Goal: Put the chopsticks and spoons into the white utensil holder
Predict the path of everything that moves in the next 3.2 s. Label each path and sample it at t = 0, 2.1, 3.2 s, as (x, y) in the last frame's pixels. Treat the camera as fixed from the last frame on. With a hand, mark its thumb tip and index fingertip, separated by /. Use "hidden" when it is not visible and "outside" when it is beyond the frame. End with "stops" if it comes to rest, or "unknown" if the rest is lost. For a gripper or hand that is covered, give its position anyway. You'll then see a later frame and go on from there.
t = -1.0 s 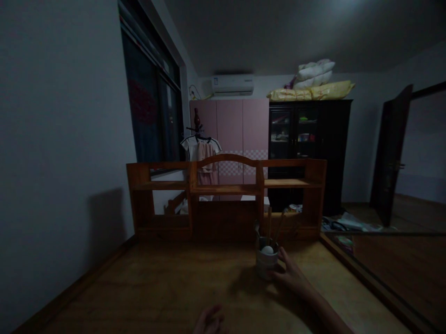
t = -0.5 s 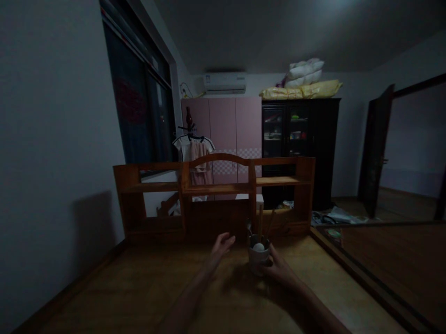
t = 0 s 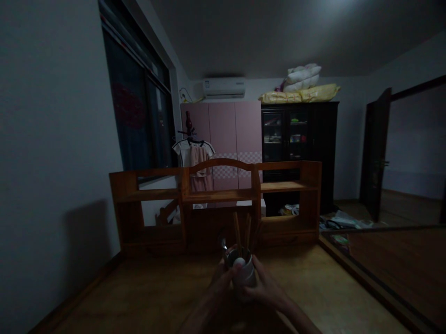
white utensil holder: (242, 273) (241, 280) (237, 282)
white ceramic spoon: (239, 264) (226, 274) (223, 280)
metal spoon: (225, 249) (211, 269) (210, 269)
bunch of wooden chopsticks: (242, 234) (214, 258) (208, 259)
left hand: (240, 264)/(239, 248) (226, 256)/(231, 268) (222, 256)/(231, 261)
right hand: (245, 290)/(244, 256) (243, 300)/(241, 260) (242, 302)/(237, 263)

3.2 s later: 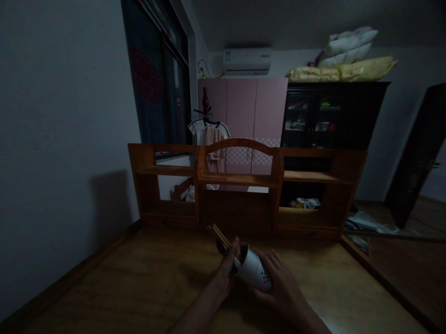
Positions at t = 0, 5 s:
white utensil holder: (252, 268) (257, 259)
metal spoon: (222, 249) (155, 268)
bunch of wooden chopsticks: (222, 239) (138, 270)
left hand: (237, 239)/(245, 245) (176, 244)/(174, 234)
right hand: (256, 288)/(254, 249) (252, 271)/(262, 239)

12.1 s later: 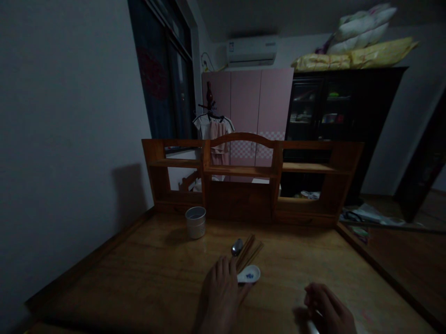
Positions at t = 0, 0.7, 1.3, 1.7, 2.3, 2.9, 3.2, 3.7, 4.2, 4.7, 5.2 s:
white utensil holder: (196, 223) (198, 219) (279, 231) stops
left hand: (247, 283)/(236, 261) (209, 217)/(195, 210) (291, 238)/(276, 219) (288, 241)/(267, 217) (225, 226)/(228, 227) (242, 252)/(242, 248) (240, 253)/(239, 254) (241, 252)/(238, 255) (246, 260)/(237, 257) (246, 261)/(237, 257) (243, 257)/(236, 257)

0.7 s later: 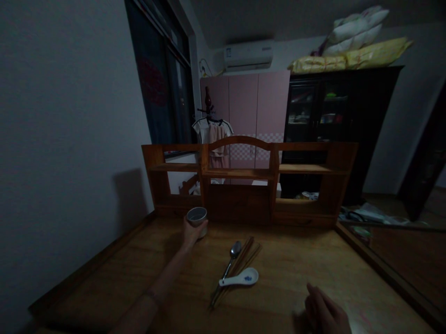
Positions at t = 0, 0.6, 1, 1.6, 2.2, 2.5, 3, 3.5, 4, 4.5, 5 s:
white utensil holder: (197, 223) (277, 233) stops
left hand: (208, 220)/(194, 214) (288, 240)/(274, 221) (286, 243)/(266, 219) (224, 229)/(226, 230) (240, 255)/(240, 251) (239, 256)/(238, 257) (239, 255)/(236, 258) (244, 262)/(236, 260) (244, 264)/(235, 260) (241, 260)/(235, 260) (238, 260)/(234, 261)
right hand: (309, 288)/(308, 302) (312, 288)/(312, 308) (314, 287)/(314, 307) (302, 281)/(303, 295) (258, 255)/(253, 255) (259, 258)/(249, 251) (255, 258)/(250, 257) (258, 257)/(253, 256) (261, 254)/(257, 255) (262, 256)/(258, 259) (261, 256)/(258, 260)

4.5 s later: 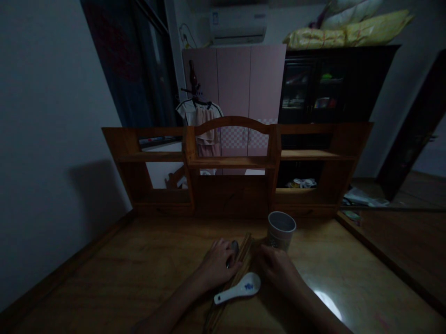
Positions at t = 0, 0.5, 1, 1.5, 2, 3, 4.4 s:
wooden chopstick: hidden hidden hidden hidden hidden (246, 248) (284, 266)
left hand: (240, 264)/(232, 265) (236, 265)/(231, 267) (235, 265)/(230, 266) (234, 263)/(230, 266) (234, 265)/(230, 268) (236, 259)/(237, 250) (287, 286)/(289, 286)
right hand: (264, 258)/(260, 263) (263, 259)/(260, 264) (263, 260)/(261, 263) (264, 260)/(261, 264) (261, 260)/(255, 261) (245, 250)/(236, 247) (285, 247)/(277, 241)

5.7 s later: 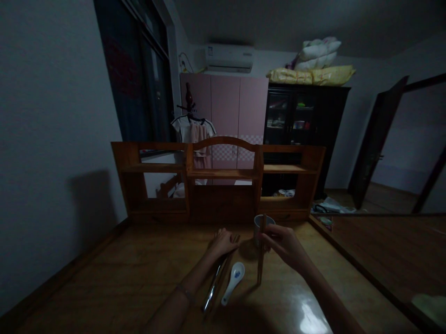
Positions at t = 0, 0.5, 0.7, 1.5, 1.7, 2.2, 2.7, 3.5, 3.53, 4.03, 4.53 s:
wooden chopstick: hidden hidden hidden hidden hidden (243, 223) (261, 249) (259, 252) (259, 252) (255, 254) (254, 255)
left hand: (239, 245)/(232, 243) (231, 243)/(229, 237) (232, 244)/(231, 232) (238, 237)/(235, 235) (240, 233)/(237, 233) (245, 199)/(244, 195) (269, 226)/(263, 220) (270, 232)/(270, 226) (270, 232)/(270, 225) (266, 234)/(268, 227) (264, 235)/(265, 228)
right hand: (262, 235)/(262, 242) (264, 233)/(266, 241) (262, 234)/(264, 241) (265, 235)/(267, 243) (267, 235)/(267, 241) (264, 236)/(265, 243) (266, 238)/(266, 244) (262, 244)/(260, 244) (262, 243)/(260, 244) (259, 245)/(257, 245) (257, 246)/(255, 250)

